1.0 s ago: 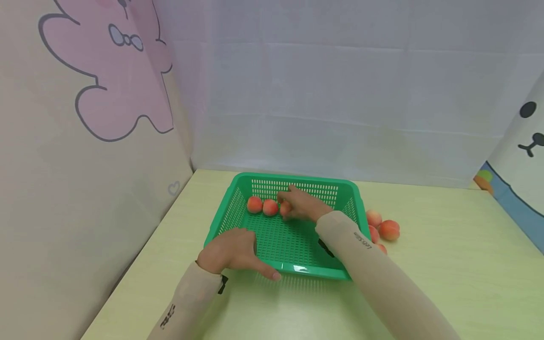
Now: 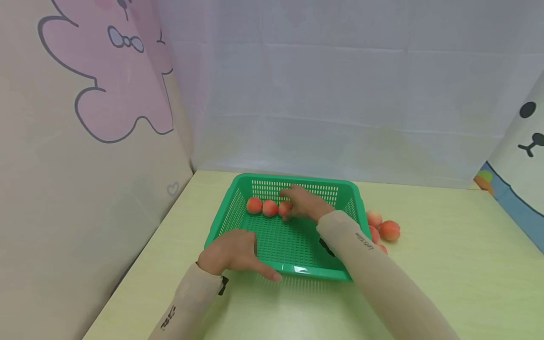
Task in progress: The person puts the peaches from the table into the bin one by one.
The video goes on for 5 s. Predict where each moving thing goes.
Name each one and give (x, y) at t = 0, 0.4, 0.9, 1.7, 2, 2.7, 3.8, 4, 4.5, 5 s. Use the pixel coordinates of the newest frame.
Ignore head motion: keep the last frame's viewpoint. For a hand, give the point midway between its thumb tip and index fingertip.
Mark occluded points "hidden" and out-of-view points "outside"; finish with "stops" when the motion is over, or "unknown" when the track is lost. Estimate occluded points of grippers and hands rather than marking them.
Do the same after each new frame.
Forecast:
right hand: (279, 206) (277, 195) (301, 187) (395, 194) (401, 191) (404, 191) (388, 225) (386, 228) (385, 233) (384, 233)

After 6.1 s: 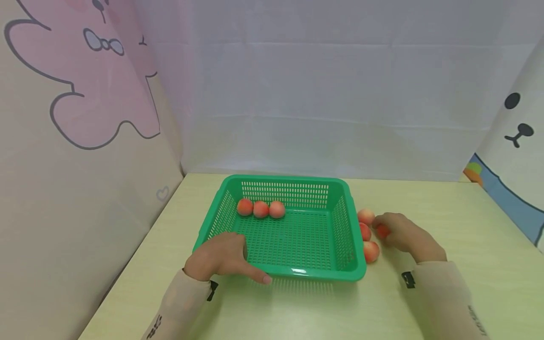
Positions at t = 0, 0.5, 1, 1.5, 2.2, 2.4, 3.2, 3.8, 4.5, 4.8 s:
red-orange peach: (383, 230) (386, 230) (390, 223) (389, 219) (388, 213) stops
right hand: (379, 233) (380, 231) (383, 224) (381, 213) (383, 214) (379, 214) (384, 211) stops

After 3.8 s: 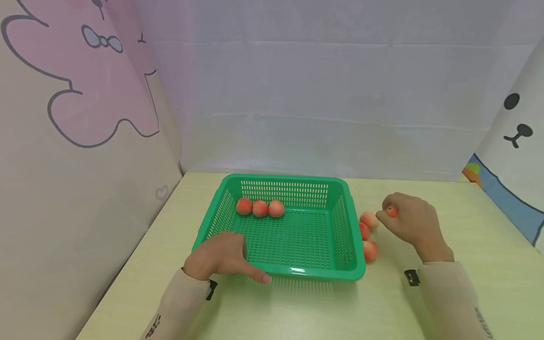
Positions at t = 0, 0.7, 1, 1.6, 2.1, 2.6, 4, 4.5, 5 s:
red-orange peach: (392, 211) (391, 210) (391, 211) (393, 215) (393, 215) (392, 220) (372, 216) (370, 210) (363, 200)
right hand: (384, 212) (386, 209) (387, 210) (387, 212) (386, 211) (382, 215) (366, 213) (364, 206) (358, 197)

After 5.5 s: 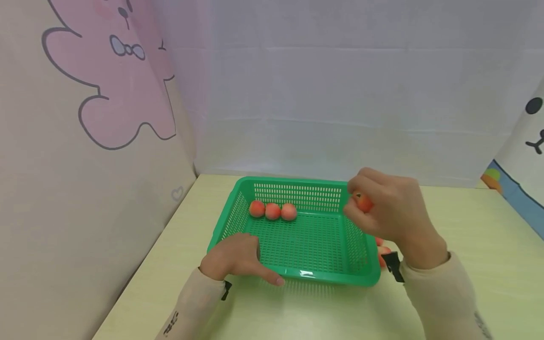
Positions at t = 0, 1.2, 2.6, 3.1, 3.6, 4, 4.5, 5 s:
red-orange peach: (364, 202) (321, 190) hidden (292, 192) (296, 194) (297, 195) (298, 198) (299, 202)
right hand: (358, 198) (315, 191) unknown

